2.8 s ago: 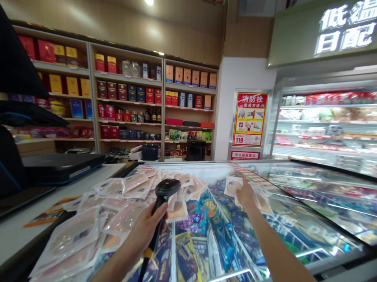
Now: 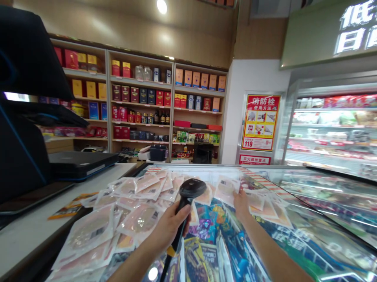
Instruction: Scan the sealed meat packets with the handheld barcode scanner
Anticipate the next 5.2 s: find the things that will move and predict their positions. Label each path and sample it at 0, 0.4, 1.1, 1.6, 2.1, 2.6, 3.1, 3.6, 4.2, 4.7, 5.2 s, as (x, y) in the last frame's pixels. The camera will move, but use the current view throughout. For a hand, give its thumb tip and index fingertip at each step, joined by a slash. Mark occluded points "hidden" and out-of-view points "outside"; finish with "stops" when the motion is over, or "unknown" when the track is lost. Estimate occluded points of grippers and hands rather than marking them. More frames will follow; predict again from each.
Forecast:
black handheld barcode scanner: (188, 200) (192, 203) (188, 200) (180, 195) (179, 195) (186, 200) (186, 199) (183, 196) (179, 194) (174, 191) (172, 192)
sealed meat packet: (227, 190) (227, 191) (246, 199) (249, 193) (249, 193) (249, 193) (249, 193) hidden hidden hidden hidden
sealed meat packet: (205, 194) (205, 194) (205, 194) (205, 194) (205, 194) (216, 187) (220, 188) (242, 192) (245, 193) (250, 194) (250, 194)
sealed meat packet: hidden hidden hidden hidden hidden hidden hidden (207, 191) (207, 191) (207, 191) (195, 190)
left hand: (190, 206)/(189, 216) (194, 208)/(193, 221) (192, 205)/(189, 216) (184, 200)/(182, 211) (183, 199)/(181, 211) (188, 204)/(187, 215) (186, 202)/(185, 216) (185, 200)/(183, 213) (181, 197)/(181, 211) (177, 195)/(175, 206) (176, 195)/(174, 203)
right hand: (234, 191)/(233, 189) (234, 191)/(234, 188) (245, 205)/(242, 197) (241, 193)/(241, 186) (215, 191)/(215, 192) (226, 189)/(227, 189) (230, 188)/(230, 190) (251, 191)/(251, 192) (238, 193)/(238, 196) (219, 192)/(219, 189) (199, 185)/(201, 191)

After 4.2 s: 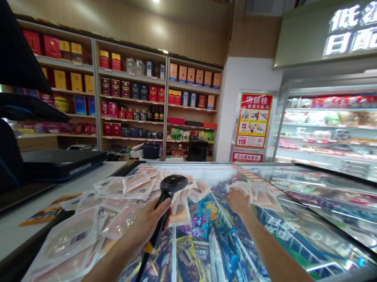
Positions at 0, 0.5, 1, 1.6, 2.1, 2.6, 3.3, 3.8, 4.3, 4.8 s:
black handheld barcode scanner: (169, 195) (164, 192) (162, 193) (165, 194) (171, 198) stops
sealed meat packet: (200, 190) (200, 190) (187, 189) (194, 188) (202, 183) (202, 182) (206, 207) (206, 195) (213, 185) (213, 188)
left hand: (172, 198)/(172, 213) (167, 196)/(165, 208) (166, 196)/(164, 204) (169, 197)/(167, 209) (174, 202)/(172, 215) stops
right hand: (231, 191)/(231, 194) (212, 191)/(212, 187) (192, 184)/(194, 190) (200, 191)/(199, 187) (206, 191)/(208, 187) (209, 187)/(209, 182) (207, 191)/(211, 183) (212, 192)/(214, 182) (221, 187)/(221, 186) (221, 188)/(221, 187)

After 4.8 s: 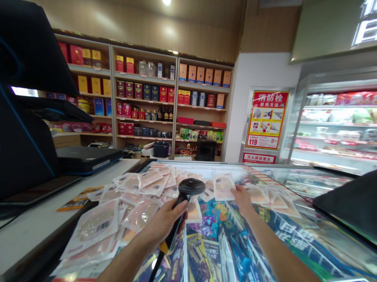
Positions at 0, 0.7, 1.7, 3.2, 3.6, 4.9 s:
sealed meat packet: (224, 187) (250, 192) (252, 192) (252, 192) (252, 192) hidden
sealed meat packet: (208, 190) (208, 190) (208, 192) (225, 188) (234, 188) (252, 194)
left hand: (189, 200)/(188, 213) (188, 200)/(186, 213) (184, 198)/(182, 210) (189, 204)/(189, 217) (186, 199)/(184, 213) (184, 199)/(181, 210)
right hand: (232, 189)/(232, 187) (248, 199)/(245, 193) (210, 194)/(216, 186) (225, 186)/(225, 185) (233, 186)/(234, 187) (206, 196)/(206, 186)

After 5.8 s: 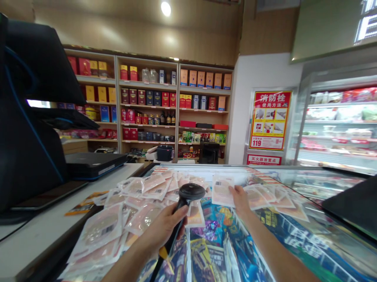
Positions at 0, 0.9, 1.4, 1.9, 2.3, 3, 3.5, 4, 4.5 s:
black handheld barcode scanner: (186, 202) (188, 200) (187, 201) (185, 200) (183, 198) (156, 208) (162, 215) (164, 219) (169, 215)
sealed meat packet: hidden (226, 192) (244, 199) (244, 195) (247, 192) (249, 196) stops
sealed meat packet: hidden hidden (206, 189) (206, 189) (206, 189) (206, 189) (191, 195) (195, 198) (215, 226)
left hand: (188, 205)/(187, 218) (189, 204)/(187, 219) (189, 205)/(187, 219) (187, 204)/(185, 218) (185, 202)/(183, 214) (159, 212)/(156, 228) (164, 217)/(163, 230) (165, 222)/(164, 233) (172, 217)/(170, 233)

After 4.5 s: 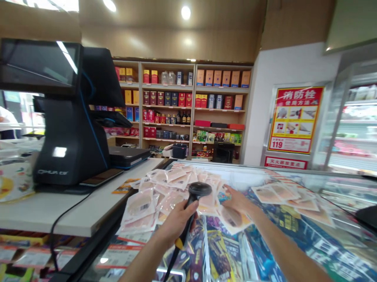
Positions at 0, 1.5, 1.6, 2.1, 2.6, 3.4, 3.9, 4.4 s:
black handheld barcode scanner: (195, 199) (207, 190) (206, 189) (207, 180) (200, 179) (207, 184) (210, 186) (211, 188)
sealed meat packet: (234, 215) (242, 187) (245, 187) (258, 192) (269, 195) (269, 195) (269, 195) hidden
sealed meat packet: hidden hidden hidden (222, 183) (222, 183) (243, 184) hidden hidden
left hand: (198, 200)/(196, 213) (208, 193)/(208, 203) (208, 192)/(207, 203) (211, 183)/(208, 191) (203, 183)/(201, 191) (209, 188)/(208, 198) (211, 189)/(211, 201) (212, 192)/(212, 204)
right hand: (225, 203)/(225, 185) (245, 186)/(244, 188) (247, 186)/(248, 190) (262, 193)/(269, 195) (237, 187)/(238, 189) (251, 185)/(250, 185) unknown

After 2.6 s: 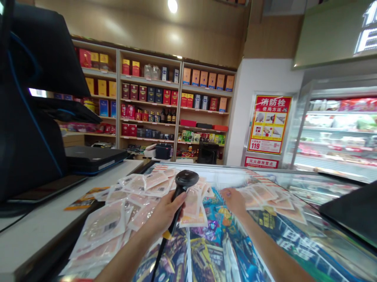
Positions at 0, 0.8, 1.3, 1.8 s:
black handheld barcode scanner: (183, 188) (191, 193) (194, 196) (195, 198)
sealed meat packet: (207, 190) (229, 188) hidden hidden
left hand: (186, 193)/(184, 202) (193, 198)/(192, 211) (195, 201)/(195, 215) (197, 203)/(196, 217)
right hand: (222, 191)/(223, 193) (235, 188)/(235, 188) unknown

